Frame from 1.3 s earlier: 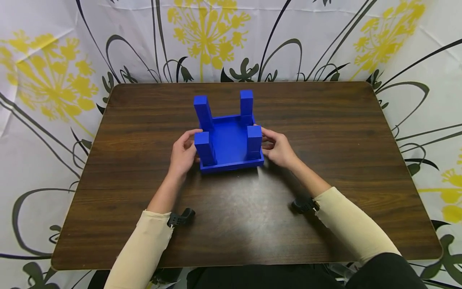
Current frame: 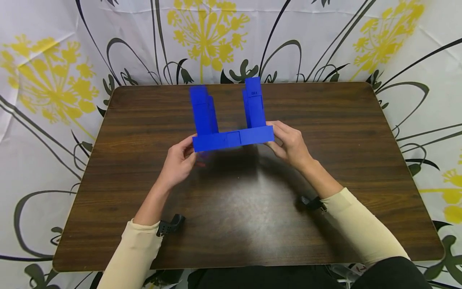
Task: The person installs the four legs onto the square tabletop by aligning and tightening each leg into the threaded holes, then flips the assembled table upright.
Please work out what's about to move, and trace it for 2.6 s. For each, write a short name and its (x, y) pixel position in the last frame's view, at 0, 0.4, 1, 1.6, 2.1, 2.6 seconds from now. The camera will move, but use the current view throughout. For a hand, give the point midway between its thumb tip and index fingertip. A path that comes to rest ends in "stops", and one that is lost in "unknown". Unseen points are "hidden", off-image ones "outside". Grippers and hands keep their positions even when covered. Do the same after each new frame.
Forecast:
left hand: (196, 143) (198, 140) (195, 129) (197, 127) (197, 131) (197, 131)
right hand: (252, 135) (253, 132) (255, 118) (250, 118) stops

